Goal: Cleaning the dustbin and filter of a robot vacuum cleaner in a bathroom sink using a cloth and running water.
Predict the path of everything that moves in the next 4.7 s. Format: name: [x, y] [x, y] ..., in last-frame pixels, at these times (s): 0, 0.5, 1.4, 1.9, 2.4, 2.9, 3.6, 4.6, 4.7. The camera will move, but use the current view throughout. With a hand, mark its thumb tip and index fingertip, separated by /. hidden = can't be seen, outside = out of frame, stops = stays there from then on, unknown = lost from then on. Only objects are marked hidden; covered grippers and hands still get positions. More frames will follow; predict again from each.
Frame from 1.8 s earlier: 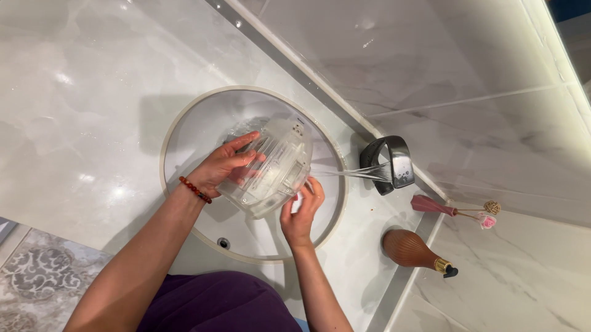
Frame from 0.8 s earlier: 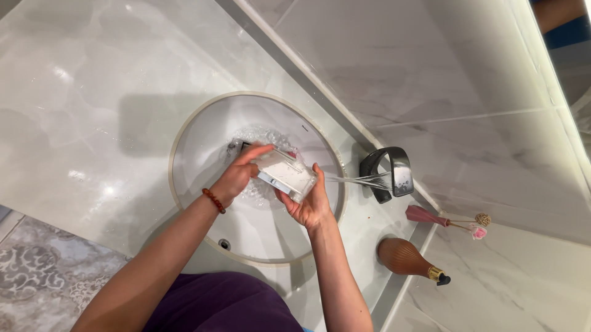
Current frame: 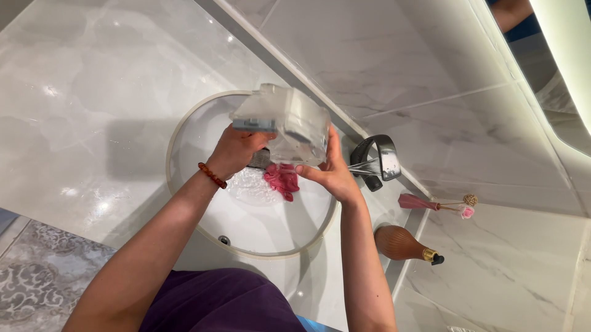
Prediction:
clear plastic dustbin: [284, 124] [284, 119] [287, 114] [287, 113] [296, 114] [298, 109] [307, 157] [300, 134] [305, 131]
left hand: [270, 134]/[274, 135] [276, 128]/[275, 111] [283, 130]/[288, 130] [280, 133]/[283, 124] [281, 124]/[278, 116] [285, 122]/[280, 117] [270, 156]/[264, 141] [307, 177]/[298, 148] [299, 167]/[294, 140]
right hand: [299, 169]/[321, 121] [310, 157]/[328, 117] [316, 152]/[339, 107] [315, 152]/[341, 112] [318, 149]/[344, 104] [317, 146]/[344, 102] [295, 140]/[330, 114] [296, 167]/[324, 155] [296, 166]/[324, 154]

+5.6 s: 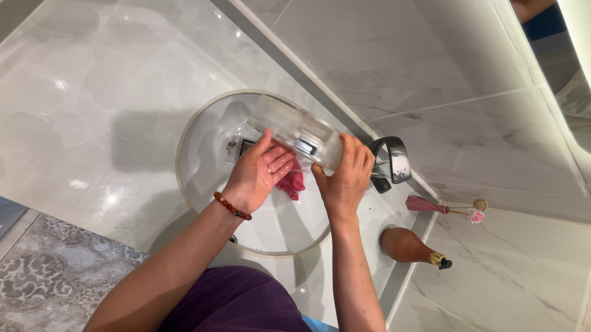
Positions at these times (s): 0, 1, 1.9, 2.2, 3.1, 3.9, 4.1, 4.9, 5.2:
clear plastic dustbin: [295, 132] [320, 137] [314, 130] [281, 125] [168, 86] [192, 99] stops
pink cloth: [292, 181] [292, 181] [292, 181] [292, 181] [302, 164] [359, 168] [369, 163] [361, 168] [373, 162]
left hand: [274, 138]/[287, 141] [297, 160]/[295, 112] [287, 157]/[283, 105] [260, 143]/[248, 100] [171, 145]/[173, 110] [319, 170]/[315, 170] [334, 159]/[330, 161] [327, 171]/[321, 170] [343, 201]/[346, 188]
right hand: [318, 166]/[344, 134] [330, 169]/[369, 111] [371, 134]/[338, 121] [349, 140]/[319, 146] [295, 172]/[293, 179] [310, 174]/[308, 172] [311, 173]/[309, 166] [331, 172]/[316, 169] [335, 164]/[322, 168]

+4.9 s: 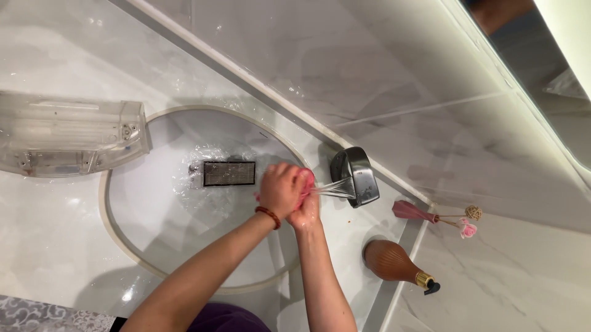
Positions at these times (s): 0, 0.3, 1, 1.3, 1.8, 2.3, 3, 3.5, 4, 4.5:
pink cloth: [306, 185] [309, 186] [309, 180] [294, 179] [275, 174] [288, 177] [307, 182] [281, 173] [295, 168] [286, 194]
left hand: [303, 174]/[298, 173] [321, 208]/[322, 193] [308, 166]/[292, 170] [322, 158]/[317, 160] [324, 172]/[312, 180] [335, 212]/[328, 204] [322, 159]/[315, 161] [322, 165]/[316, 173] [319, 204]/[319, 197] [304, 142]/[300, 148]
right hand: [313, 172]/[297, 171] [313, 165]/[298, 171] [329, 179]/[319, 183] [308, 173]/[303, 163] [324, 169]/[304, 159] [305, 165]/[296, 185] [306, 191]/[307, 182] [309, 172]/[297, 167] [318, 162]/[307, 165] [312, 177]/[296, 181]

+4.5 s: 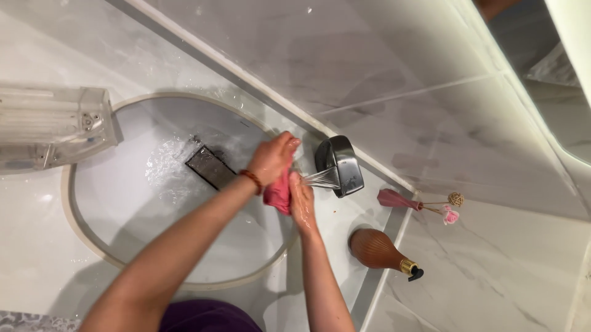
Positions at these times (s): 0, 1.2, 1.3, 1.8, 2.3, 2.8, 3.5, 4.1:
pink cloth: [279, 191] [266, 174] [258, 170] [274, 207] [284, 231] [324, 251] stops
black-framed rectangular filter: [211, 169] [211, 169] [211, 169] [211, 169] [211, 169] [209, 169] [185, 170] [255, 178]
left hand: [295, 138]/[291, 144] [317, 170]/[306, 175] [313, 177]/[301, 181] [316, 201]/[306, 194] [269, 178]/[253, 180] [211, 198]/[181, 161] [165, 169]/[193, 150] [189, 198]/[214, 150]
right hand: [304, 173]/[287, 177] [316, 167]/[295, 154] [315, 170]/[293, 156] [301, 174]/[287, 179] [313, 222]/[303, 236] [323, 197]/[345, 189] [321, 199]/[343, 195] [342, 176]/[340, 179]

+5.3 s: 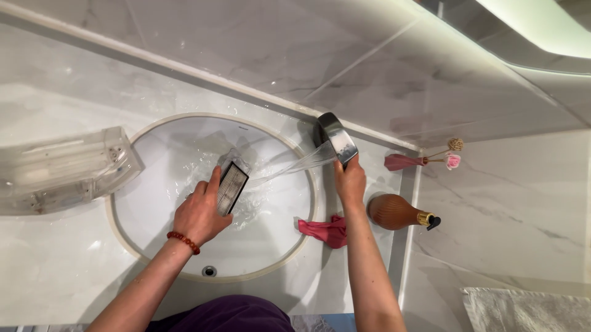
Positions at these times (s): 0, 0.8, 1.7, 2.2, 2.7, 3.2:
black-framed rectangular filter: [231, 188] [239, 192] [249, 195] [253, 193] [246, 162] [252, 193]
left hand: [226, 220]/[215, 167] [254, 210]/[224, 176] [246, 199]/[230, 185] [245, 177]/[245, 175] [223, 178]/[224, 175] [234, 167]/[211, 157]
right hand: [337, 160]/[349, 154] [294, 181]/[272, 191] [267, 185]/[244, 186] [279, 187]/[250, 185] [267, 152]/[238, 156] [268, 177]/[246, 185]

